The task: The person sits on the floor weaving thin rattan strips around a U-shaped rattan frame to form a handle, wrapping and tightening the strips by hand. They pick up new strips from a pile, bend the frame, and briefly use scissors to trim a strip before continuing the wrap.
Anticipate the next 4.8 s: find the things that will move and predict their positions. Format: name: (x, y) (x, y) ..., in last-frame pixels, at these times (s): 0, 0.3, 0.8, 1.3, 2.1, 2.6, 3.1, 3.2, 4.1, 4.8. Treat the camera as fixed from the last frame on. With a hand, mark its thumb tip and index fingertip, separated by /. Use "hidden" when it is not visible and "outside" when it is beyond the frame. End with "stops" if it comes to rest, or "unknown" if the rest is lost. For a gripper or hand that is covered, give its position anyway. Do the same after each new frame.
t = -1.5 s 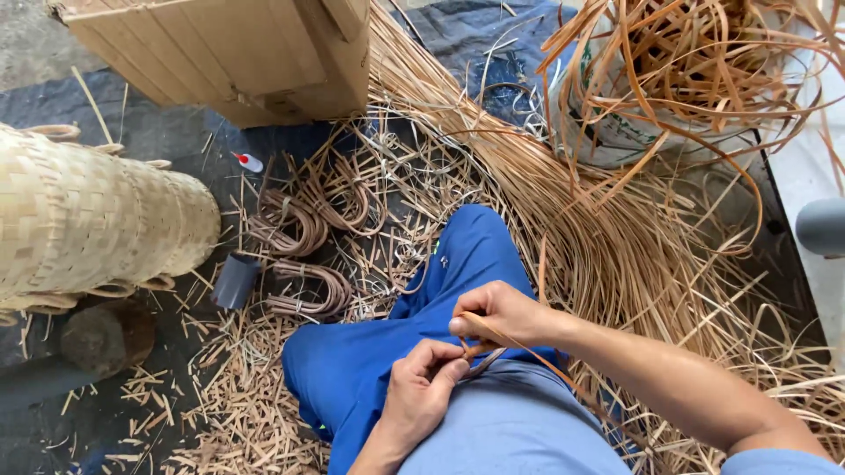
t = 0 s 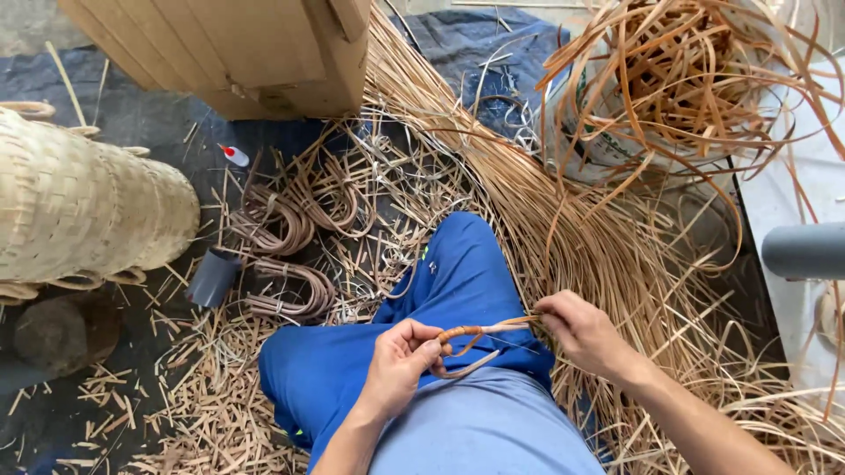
U-shaped rattan handle frame: (450, 335) (451, 335) (458, 369) (479, 354) (458, 329) (457, 326) (451, 316) (453, 317) (453, 320) (434, 315)
thin orange rattan strip: (508, 325) (497, 387) (486, 306) (533, 379) (483, 338) (480, 344) (488, 343) (499, 306) (504, 368) (454, 354)
left hand: (437, 340)/(441, 334) (442, 340)/(445, 332) (461, 358)/(463, 355) (463, 360)/(467, 345) (448, 337)/(453, 333) (450, 332)/(453, 330) (437, 327)/(440, 322) (440, 328)/(442, 323) (441, 330)/(444, 323) (424, 327)/(426, 321)
right hand: (546, 319)/(539, 309) (553, 400)/(546, 400) (479, 381)/(463, 370) (459, 330)/(467, 344) (530, 354)/(507, 330) (507, 352)/(495, 340) (582, 402)/(583, 401) (542, 379)/(546, 373) (531, 372)/(530, 355) (487, 340)/(474, 320)

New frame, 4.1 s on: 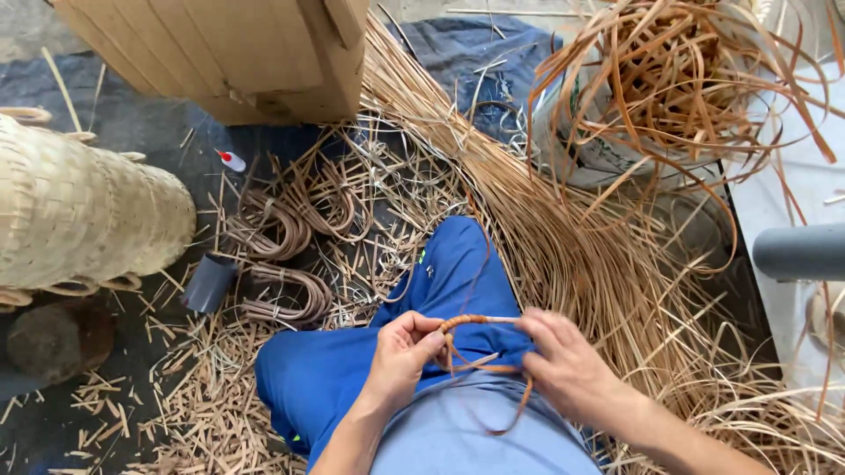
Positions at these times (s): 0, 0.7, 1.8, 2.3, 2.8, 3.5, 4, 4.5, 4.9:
U-shaped rattan handle frame: (450, 323) (432, 319) (462, 375) (439, 386) (327, 319) (281, 304) (320, 281) (413, 292) (421, 334)
thin orange rattan strip: (502, 369) (452, 356) (484, 428) (493, 370) (445, 341) (398, 255) (496, 277) (498, 331) (429, 369)
left hand: (439, 333)/(442, 327) (422, 331)/(424, 326) (445, 416)/(452, 390) (430, 445)/(432, 428) (343, 359)/(332, 332) (297, 326)/(283, 308) (324, 312)/(301, 296) (417, 320)/(415, 306) (416, 370)/(409, 350)
right hand: (529, 372)/(528, 356) (485, 340)/(471, 320) (466, 418)/(457, 414) (476, 450)/(470, 433) (527, 407)/(507, 392) (526, 190)/(532, 173) (749, 286)/(749, 262) (604, 448)/(597, 428) (446, 379)/(444, 363)

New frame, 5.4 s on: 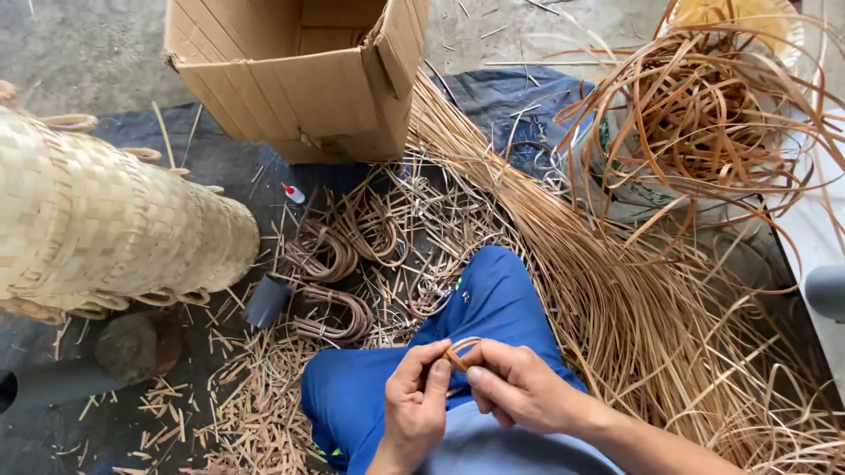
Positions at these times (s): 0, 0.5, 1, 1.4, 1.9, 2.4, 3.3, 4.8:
U-shaped rattan handle frame: (463, 344) (445, 303) (459, 331) (466, 341) (479, 354) (472, 352) (504, 359) (444, 321)
thin orange rattan strip: (456, 359) (436, 356) (454, 354) (466, 359) (459, 345) (469, 384) (472, 311) (442, 368)
left hand: (446, 365)/(451, 348) (404, 327)/(409, 311) (423, 348)/(428, 335) (434, 356)/(443, 342) (453, 365)/(460, 361) (444, 368)/(449, 351) (476, 363)/(475, 360) (415, 338)/(419, 326)
right hand: (473, 373)/(461, 376) (470, 401)/(461, 397) (479, 372)/(472, 371) (492, 364)/(487, 373) (482, 342)/(469, 337) (504, 421)/(496, 404) (475, 270)/(474, 270) (473, 417)/(469, 411)

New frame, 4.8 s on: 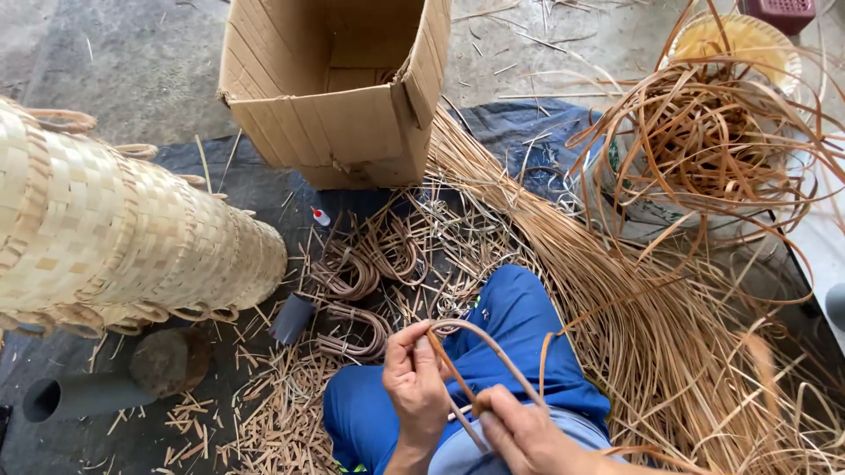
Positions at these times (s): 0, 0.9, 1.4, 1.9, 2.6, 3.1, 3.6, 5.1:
U-shaped rattan handle frame: (456, 323) (470, 348) (442, 322) (490, 347) (463, 346) (467, 350) (474, 348) (449, 363)
thin orange rattan strip: (453, 369) (465, 376) (442, 361) (470, 326) (454, 379) (529, 314) (466, 380) (440, 398)
left hand: (427, 340)/(430, 328) (440, 354)/(447, 343) (411, 341)/(414, 326) (458, 348)/(459, 338) (431, 357)/(436, 347) (431, 357)/(436, 349) (444, 348)/(451, 341) (417, 373)/(426, 365)
right hand: (483, 419)/(479, 413) (511, 433)/(485, 404) (477, 398)/(468, 393) (491, 325)/(486, 317) (484, 434)/(478, 421) (469, 362)/(468, 366) (501, 440)/(486, 416) (491, 468)/(470, 453)

